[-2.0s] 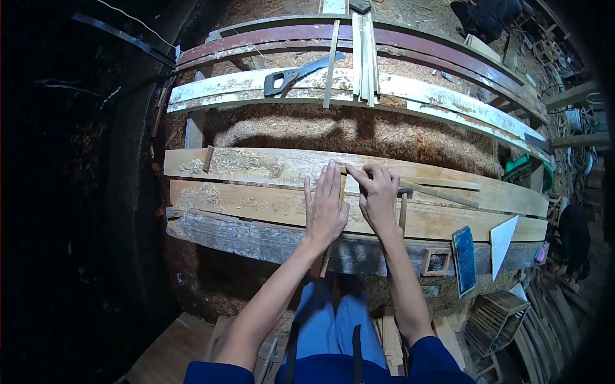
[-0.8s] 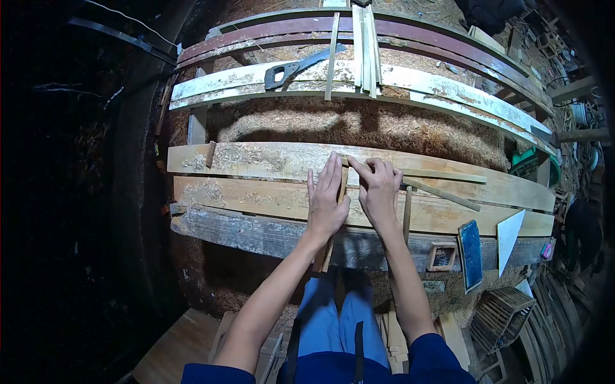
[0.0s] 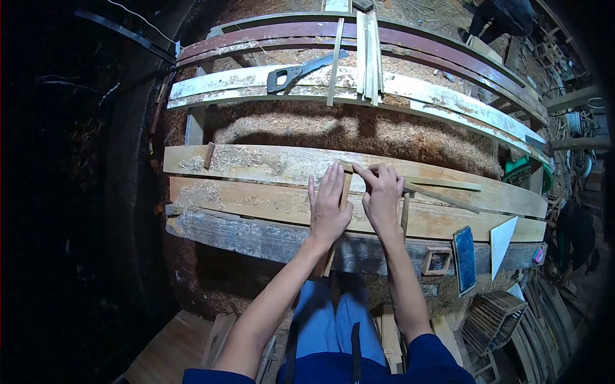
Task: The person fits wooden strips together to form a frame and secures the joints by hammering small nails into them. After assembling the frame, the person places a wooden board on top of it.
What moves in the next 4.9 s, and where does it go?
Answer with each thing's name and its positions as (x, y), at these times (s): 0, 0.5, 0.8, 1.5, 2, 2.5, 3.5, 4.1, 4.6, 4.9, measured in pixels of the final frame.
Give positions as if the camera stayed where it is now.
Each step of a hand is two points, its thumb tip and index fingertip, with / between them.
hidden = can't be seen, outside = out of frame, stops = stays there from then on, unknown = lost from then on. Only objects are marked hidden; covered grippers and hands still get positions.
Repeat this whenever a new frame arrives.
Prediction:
framed wooden board: (333, 235) (336, 231) (335, 232) (332, 236) (334, 234) (333, 236) (332, 239) (340, 244) (353, 220) (359, 217)
thin wooden strip: (413, 187) (414, 181) (413, 181) (415, 181) (414, 182) (413, 181) (411, 186) (417, 187) (458, 187) (465, 194)
right hand: (370, 186)/(355, 165) (370, 181)/(355, 161) (370, 179)/(356, 161) (368, 179)/(356, 162) (356, 173)/(354, 161) (356, 173)/(354, 161) (355, 176)/(354, 162) (369, 179)/(365, 164) (422, 190)/(419, 182) (439, 201)/(436, 194)

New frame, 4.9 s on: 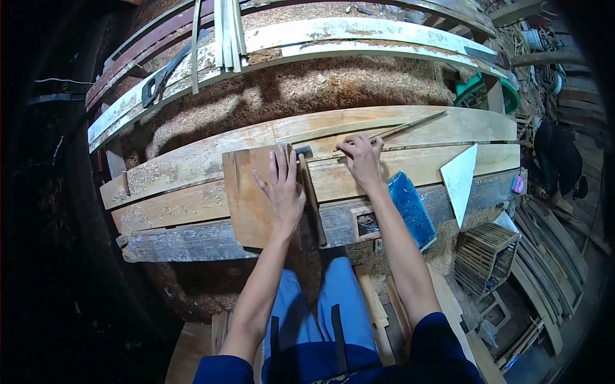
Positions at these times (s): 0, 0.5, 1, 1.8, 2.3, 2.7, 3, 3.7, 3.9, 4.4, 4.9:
framed wooden board: (256, 197) (262, 196) (262, 196) (262, 196) (262, 196) (262, 196) (262, 196) (260, 197) (259, 199) (209, 216) (213, 225)
thin wooden strip: (392, 132) (394, 136) (394, 136) (394, 136) (394, 136) (394, 136) (395, 136) (382, 143) (376, 143) (298, 150) (265, 160)
small nail: hidden hidden hidden (373, 196) (352, 169) hidden hidden hidden hidden hidden hidden
left hand: (296, 185)/(293, 152) (356, 211)/(360, 187) (360, 221)/(365, 198) (374, 203)/(376, 193) (348, 182)/(351, 169) (304, 177)/(305, 155) (308, 170)/(303, 148) (298, 168)/(287, 134) (295, 163)/(281, 140) (192, 184)/(176, 152) (185, 178)/(182, 155)
right hand: (345, 153)/(337, 145) (378, 222)/(382, 218) (378, 223)/(381, 223) (373, 203)/(375, 194) (356, 177)/(359, 173) (353, 169)/(357, 168) (346, 172)/(350, 167) (328, 175)/(331, 171) (320, 174)/(323, 170) (227, 182)/(227, 176) (193, 177)/(194, 173)

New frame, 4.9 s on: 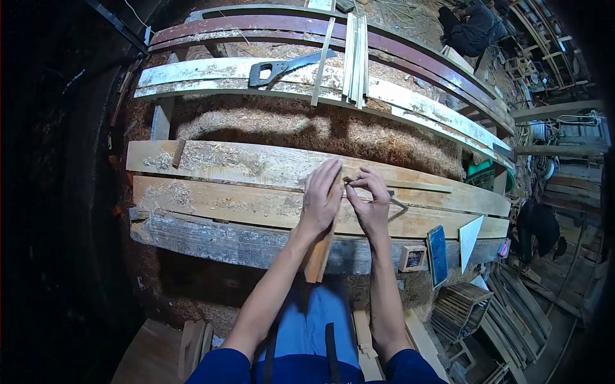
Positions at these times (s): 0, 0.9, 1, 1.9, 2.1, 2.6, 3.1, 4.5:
framed wooden board: (323, 233) (322, 232) (322, 233) (282, 207) (276, 207) stops
thin wooden strip: (380, 193) (390, 195) (387, 197) (365, 201) (361, 201) (362, 208) (362, 206) (385, 194)
small hammer: (384, 221) (384, 221) (384, 221) (384, 221) (384, 221) (384, 221) (384, 221) (411, 223)
left hand: (340, 184)/(339, 163) (334, 181)/(333, 175) (336, 184)/(335, 176) (267, 188)/(258, 169) (298, 199)/(295, 182) (312, 194)/(311, 182) (328, 202)/(328, 190) (371, 188)/(370, 185)
right hand: (348, 187)/(353, 184) (351, 188)/(355, 181) (351, 191)/(354, 182) (321, 197)/(324, 193) (318, 196)/(320, 192) (322, 197)/(325, 191) (332, 200)/(335, 196) (408, 235)/(423, 222)

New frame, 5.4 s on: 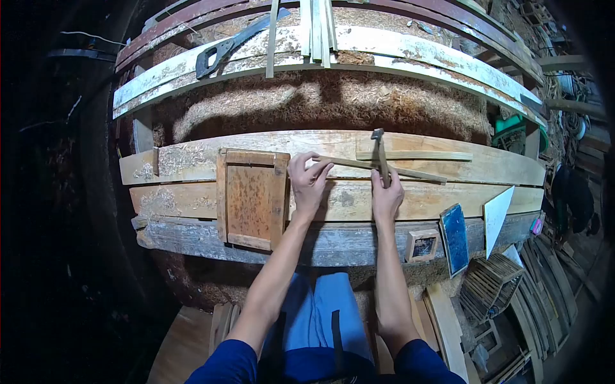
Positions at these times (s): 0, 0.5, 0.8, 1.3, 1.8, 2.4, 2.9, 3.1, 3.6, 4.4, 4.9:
small hammer: (382, 160) (366, 180) (356, 181) (342, 146) (341, 148) (340, 149) (343, 149) (337, 153) (339, 152) (335, 137) (335, 137)
left hand: (330, 166)/(328, 160) (316, 158)/(314, 153) (319, 162)/(317, 158) (315, 160)/(313, 157) (312, 161)/(310, 157) (315, 162)/(313, 156) (313, 158)/(309, 152) (316, 157)/(313, 148) (304, 151)/(310, 136) (307, 141)/(309, 130) (309, 143)/(312, 136)
right hand: (375, 171)/(383, 168) (362, 191)/(367, 187) (353, 195)/(359, 189) (333, 162)/(341, 158) (334, 161)/(341, 157) (333, 161)/(342, 156) (333, 162)/(343, 157) (326, 164)/(342, 156) (324, 163)/(336, 163) (321, 145)/(336, 144) (320, 148)/(335, 145)

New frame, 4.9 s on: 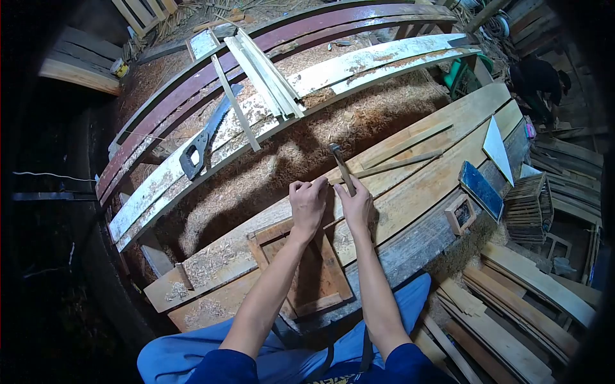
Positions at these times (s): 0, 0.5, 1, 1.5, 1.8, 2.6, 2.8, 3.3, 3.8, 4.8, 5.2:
small hammer: (343, 170) (345, 176) (357, 190) (357, 186) (347, 171) (349, 172) (352, 175) (349, 171) stops
right hand: (336, 186)/(345, 178) (340, 187)/(347, 179) (351, 203)/(360, 196) (347, 200)/(354, 191) (341, 185)/(348, 174) (341, 187)/(346, 181) (342, 189)/(348, 180) (341, 183)/(349, 176) stops

